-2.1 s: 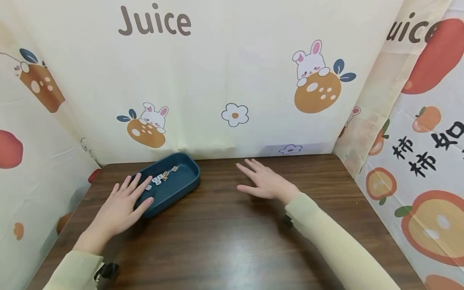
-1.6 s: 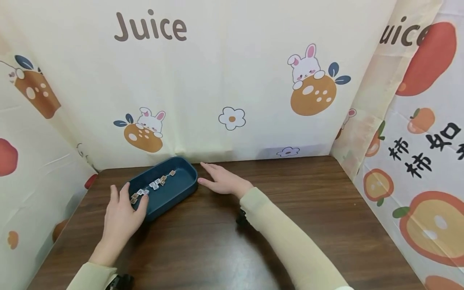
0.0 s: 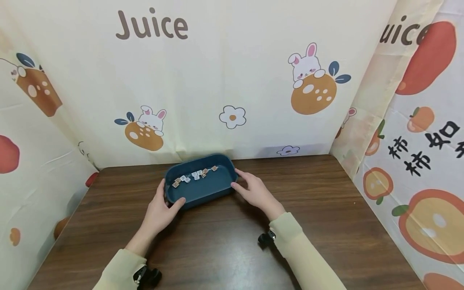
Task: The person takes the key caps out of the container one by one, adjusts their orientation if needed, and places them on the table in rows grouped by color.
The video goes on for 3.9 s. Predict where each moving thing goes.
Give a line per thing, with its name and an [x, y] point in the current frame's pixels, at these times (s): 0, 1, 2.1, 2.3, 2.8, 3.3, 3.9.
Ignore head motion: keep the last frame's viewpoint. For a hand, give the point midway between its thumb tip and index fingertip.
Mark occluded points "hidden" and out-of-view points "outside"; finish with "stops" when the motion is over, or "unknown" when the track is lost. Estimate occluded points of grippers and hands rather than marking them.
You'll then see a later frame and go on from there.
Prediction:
dark teal plastic tray: [201, 181] [225, 180] stops
white keycap: [187, 180] [187, 180] [187, 180] [187, 180] [187, 180] [209, 172] [210, 175]
left hand: [172, 189] [196, 182] stops
right hand: [233, 177] [259, 184] [248, 169] [231, 164] [211, 171] [211, 176] [211, 180]

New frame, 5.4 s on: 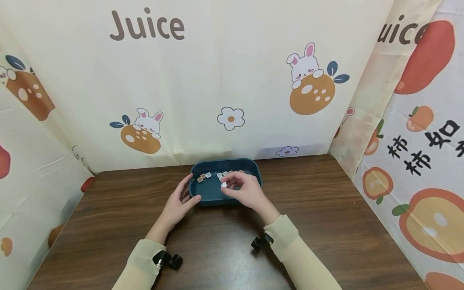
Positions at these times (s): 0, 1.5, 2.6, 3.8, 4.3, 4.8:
white keycap: [224, 185] [204, 220] stops
right hand: [221, 186] [201, 223] [200, 221] [201, 220] [212, 204] [208, 174]

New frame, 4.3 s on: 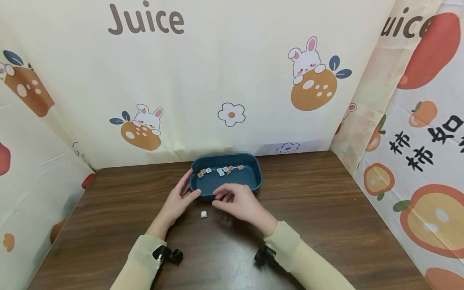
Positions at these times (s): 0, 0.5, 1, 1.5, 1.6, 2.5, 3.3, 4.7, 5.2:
white keycap: [209, 170] [209, 170] [209, 170] [208, 170] [208, 170] [210, 179] [207, 172] [219, 180] [222, 191]
right hand: [213, 200] [209, 171] [208, 168] [207, 170] [207, 171] [206, 179] [204, 173] [216, 183] [221, 194]

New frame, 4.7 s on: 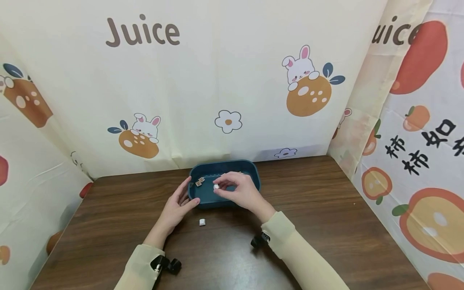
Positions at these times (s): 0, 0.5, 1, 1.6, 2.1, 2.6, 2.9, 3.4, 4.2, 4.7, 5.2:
white keycap: [216, 187] [220, 197] [217, 210] [212, 221] stops
right hand: [213, 190] [218, 200] [214, 214] [211, 225] [211, 224] [210, 224] [210, 223] [209, 224] [210, 223] [211, 223] [214, 202]

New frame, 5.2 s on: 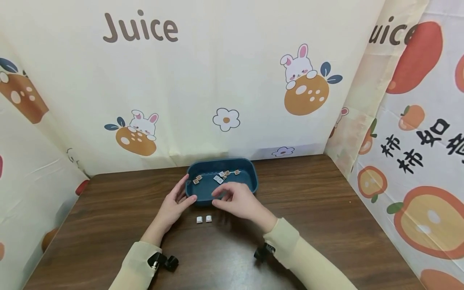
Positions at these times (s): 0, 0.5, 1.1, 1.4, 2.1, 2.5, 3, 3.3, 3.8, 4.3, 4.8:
right hand: [212, 200] [215, 176] [218, 182] [218, 182] [218, 183] [217, 182] [216, 180] [216, 178] [218, 173] [221, 178] [224, 187]

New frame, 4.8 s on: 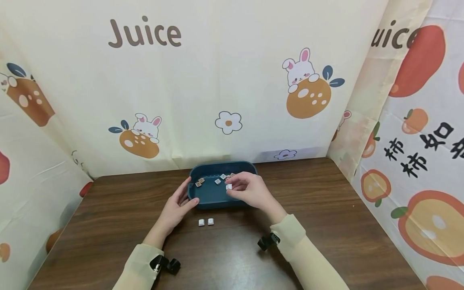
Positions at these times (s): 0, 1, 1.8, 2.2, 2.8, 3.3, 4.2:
white keycap: [229, 187] [226, 213] [221, 219] stops
right hand: [226, 189] [224, 217] [219, 224] stops

